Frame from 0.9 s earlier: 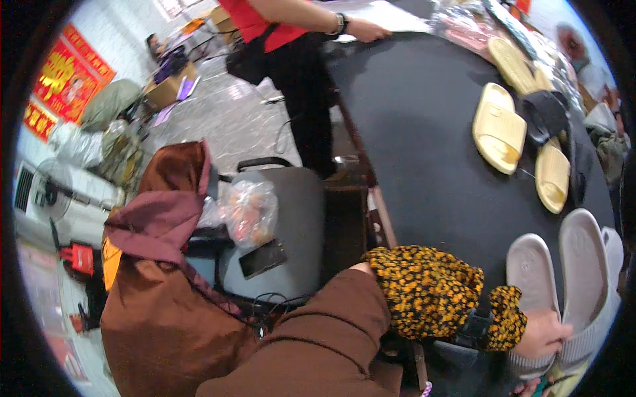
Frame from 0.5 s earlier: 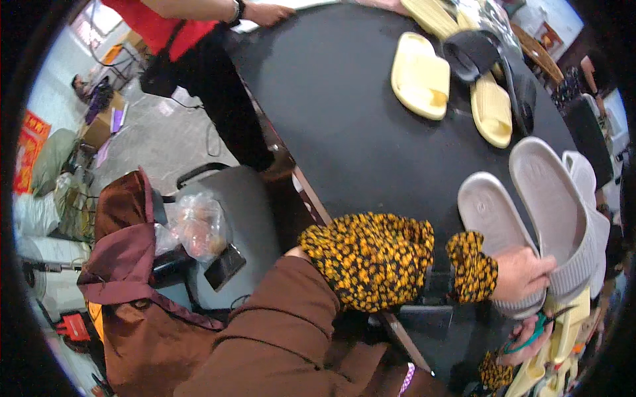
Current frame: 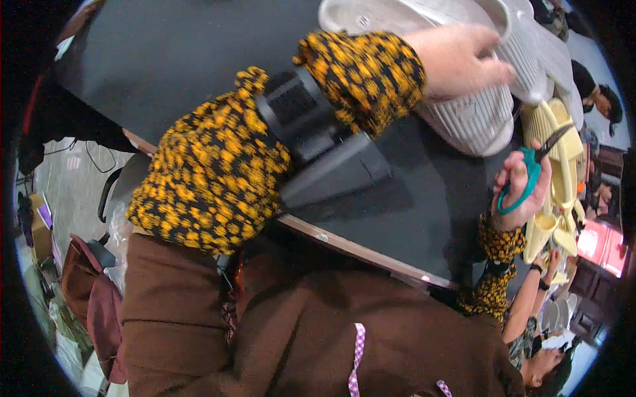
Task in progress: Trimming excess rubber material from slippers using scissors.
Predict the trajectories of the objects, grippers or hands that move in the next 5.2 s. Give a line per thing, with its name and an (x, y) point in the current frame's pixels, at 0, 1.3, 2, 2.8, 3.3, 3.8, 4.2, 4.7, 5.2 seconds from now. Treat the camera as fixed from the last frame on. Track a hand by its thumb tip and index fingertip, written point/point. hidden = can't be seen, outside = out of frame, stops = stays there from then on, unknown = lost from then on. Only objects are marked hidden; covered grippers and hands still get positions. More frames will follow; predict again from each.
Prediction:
light grey ribbed slipper: (447, 99) (446, 97) (489, 103) (488, 129) (539, 202) (550, 272) (526, 302) stops
light grey ribbed slipper: (487, 20) (436, 8) (478, 41) (478, 41) (538, 107) (562, 217) (561, 217) (557, 248) (557, 248)
teal-handled scissors: (532, 167) (523, 164) (508, 161) (530, 160) (546, 233) (550, 300) (533, 285) (499, 256) (480, 243)
left hand: (511, 74)/(496, 52) (495, 69)/(473, 71) (470, 83)/(464, 51) (473, 90)/(464, 43) (519, 133)/(522, 107) (545, 243)/(551, 223) (545, 224)/(550, 205) (102, 197)/(108, 181) (231, 238)/(225, 224)
right hand: (518, 158)/(535, 139) (507, 159)/(525, 140) (498, 154)/(517, 135) (523, 163)/(530, 140) (539, 244)/(549, 213) (545, 301)/(557, 281) (528, 282)/(544, 262) (488, 268)/(512, 237) (482, 256)/(501, 227)

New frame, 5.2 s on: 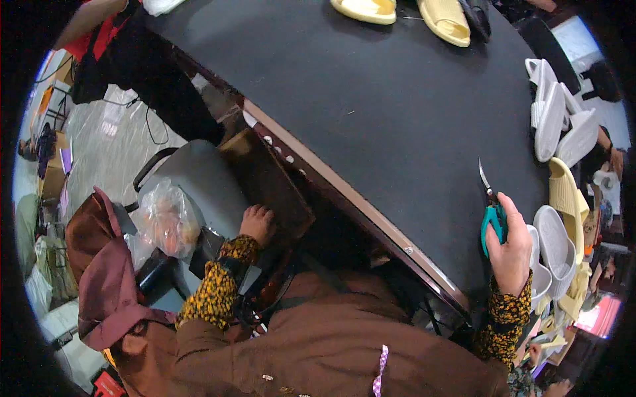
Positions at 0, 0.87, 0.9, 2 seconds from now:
left hand: (272, 225)/(270, 212) (278, 240)/(281, 231) (279, 239)/(283, 229) (272, 219)/(269, 211)

